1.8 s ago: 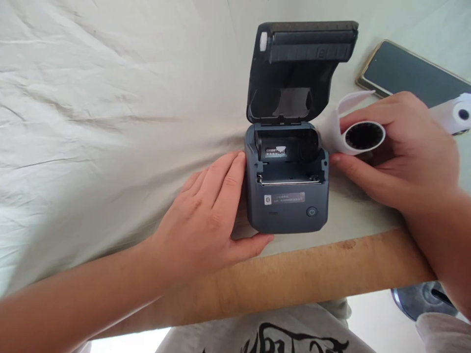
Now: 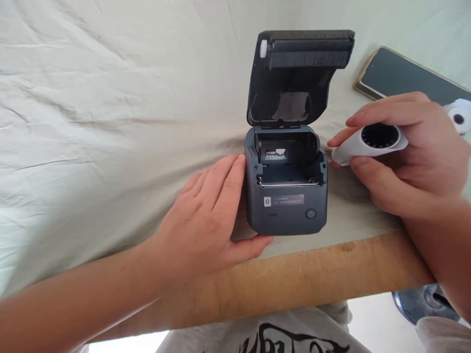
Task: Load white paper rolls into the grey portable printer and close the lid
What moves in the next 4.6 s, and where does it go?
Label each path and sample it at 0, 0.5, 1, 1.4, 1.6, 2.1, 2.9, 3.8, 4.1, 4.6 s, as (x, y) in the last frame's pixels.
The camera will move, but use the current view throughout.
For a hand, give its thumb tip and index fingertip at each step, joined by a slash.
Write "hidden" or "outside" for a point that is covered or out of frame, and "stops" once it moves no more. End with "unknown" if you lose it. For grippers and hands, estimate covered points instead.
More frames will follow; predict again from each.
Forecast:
thin white paper roll with wide black core: (369, 142) (364, 144) (359, 145) (352, 146) (348, 148) (345, 149) (372, 128) (298, 142) (290, 154) (290, 168)
left hand: (271, 227)/(257, 154) (272, 231)/(261, 156) (267, 228)/(258, 156) (267, 228)/(260, 153) (268, 227)/(261, 154) (266, 228)/(259, 154) (269, 231)/(257, 155) (266, 227)/(248, 157) (266, 228)/(254, 156) (263, 226)/(282, 190)

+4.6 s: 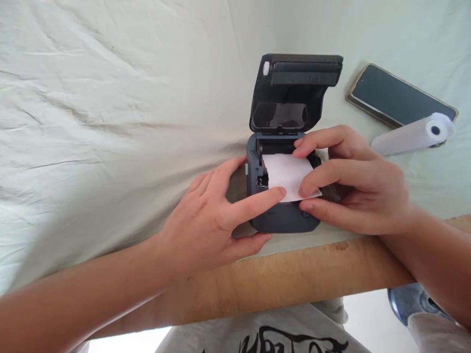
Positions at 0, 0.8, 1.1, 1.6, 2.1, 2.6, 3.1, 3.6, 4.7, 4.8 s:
thin white paper roll with wide black core: (288, 172) (291, 188) (294, 198) (294, 198) (294, 198) (294, 198) (288, 170) (405, 111) (343, 135) (343, 135)
left hand: (262, 226)/(281, 191) (259, 223)/(277, 203) (260, 222)/(276, 184) (262, 220)/(266, 163) (267, 223)/(262, 157) (264, 222)/(255, 160) (268, 226)/(252, 161) (267, 225)/(254, 160) (265, 220)/(255, 157) (265, 219)/(256, 155)
right hand: (299, 201)/(302, 197) (320, 167)/(336, 159) (305, 174)/(309, 151) (295, 175)/(289, 141) (303, 171)/(294, 136) (299, 181)/(306, 124) (292, 154)/(299, 151) (376, 112)/(361, 97) (377, 147)/(399, 118) (372, 149)/(393, 119)

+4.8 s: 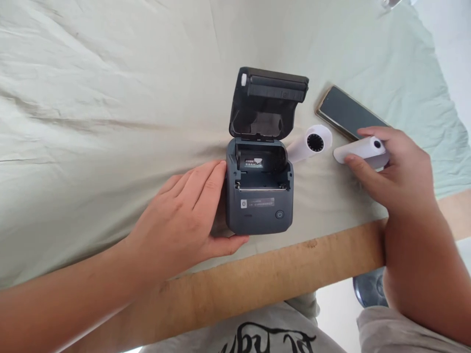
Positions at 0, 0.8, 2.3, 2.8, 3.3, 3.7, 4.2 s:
grey portable printer with hinged lid: (260, 178) (262, 180) (264, 182) (263, 186) stops
white paper roll with narrow core: (360, 152) (312, 168) (267, 189) (267, 205) stops
left hand: (244, 224)/(237, 162) (244, 227)/(230, 167) (243, 230)/(254, 205) (241, 230)/(252, 177) (238, 225)/(252, 180) (238, 223)/(252, 178) (240, 220)/(260, 181)
right hand: (336, 160)/(351, 136) (310, 178)/(297, 166) (305, 162)/(296, 124) (290, 186)/(280, 184) (284, 198)/(267, 187) (275, 221)/(270, 188) (277, 216)/(272, 187)

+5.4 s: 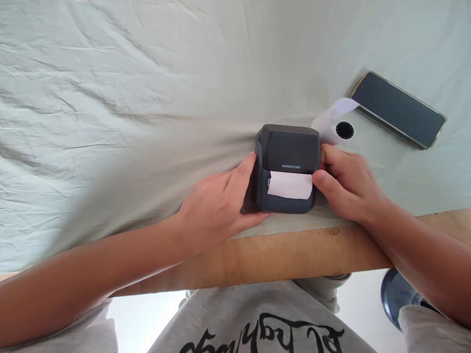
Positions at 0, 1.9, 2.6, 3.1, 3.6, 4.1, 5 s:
thin white paper roll with wide black core: (335, 128) (335, 128) (335, 128) (332, 142) (331, 141) (328, 140) (329, 144)
white paper roll with narrow core: (290, 185) (420, 90) (376, 114) stops
left hand: (271, 210)/(258, 156) (258, 203)/(264, 157) (256, 202)/(262, 154) (256, 201)/(260, 154) (258, 203)/(262, 155) (226, 155)/(228, 133) (260, 154)/(231, 152)
right hand: (304, 173)/(323, 178) (400, 95)/(420, 94) (358, 128)/(374, 105) (317, 160)/(314, 137) (318, 155)/(318, 132) (315, 158)/(315, 131) (309, 160)/(310, 141)

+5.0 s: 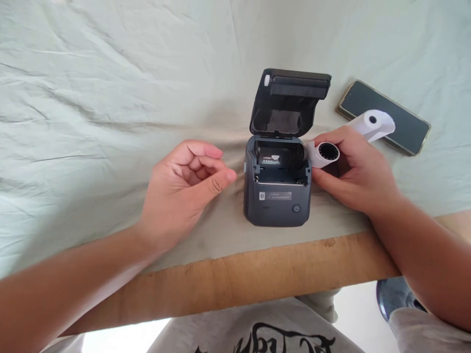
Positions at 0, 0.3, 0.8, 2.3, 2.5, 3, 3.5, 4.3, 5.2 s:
thin white paper roll with wide black core: (322, 154) (354, 148) (312, 149) (285, 197) (287, 198) (285, 201) (285, 201) (285, 201) (279, 174)
right hand: (302, 170)/(303, 151) (346, 154)/(342, 129) (299, 165)/(302, 138) unknown

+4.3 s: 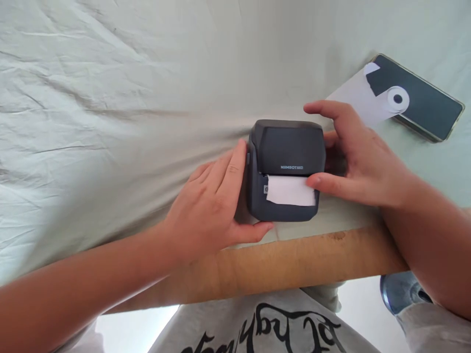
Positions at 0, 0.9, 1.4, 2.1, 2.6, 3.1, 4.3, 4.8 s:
thin white paper roll with wide black core: (291, 190) (286, 163) (337, 147) (406, 125) (420, 128) stops
white paper roll with narrow core: (383, 105) (383, 105) (383, 105) (383, 105) (382, 107) (344, 138) (336, 148) (340, 150)
left hand: (266, 218)/(256, 141) (231, 181)/(236, 145) (234, 174)/(238, 151) (234, 176)/(220, 212) (235, 180)/(215, 212) (235, 180)/(212, 210) (237, 179)/(210, 210) (239, 181)/(218, 213)
right hand: (295, 188)/(290, 116) (285, 159)/(278, 142) unknown

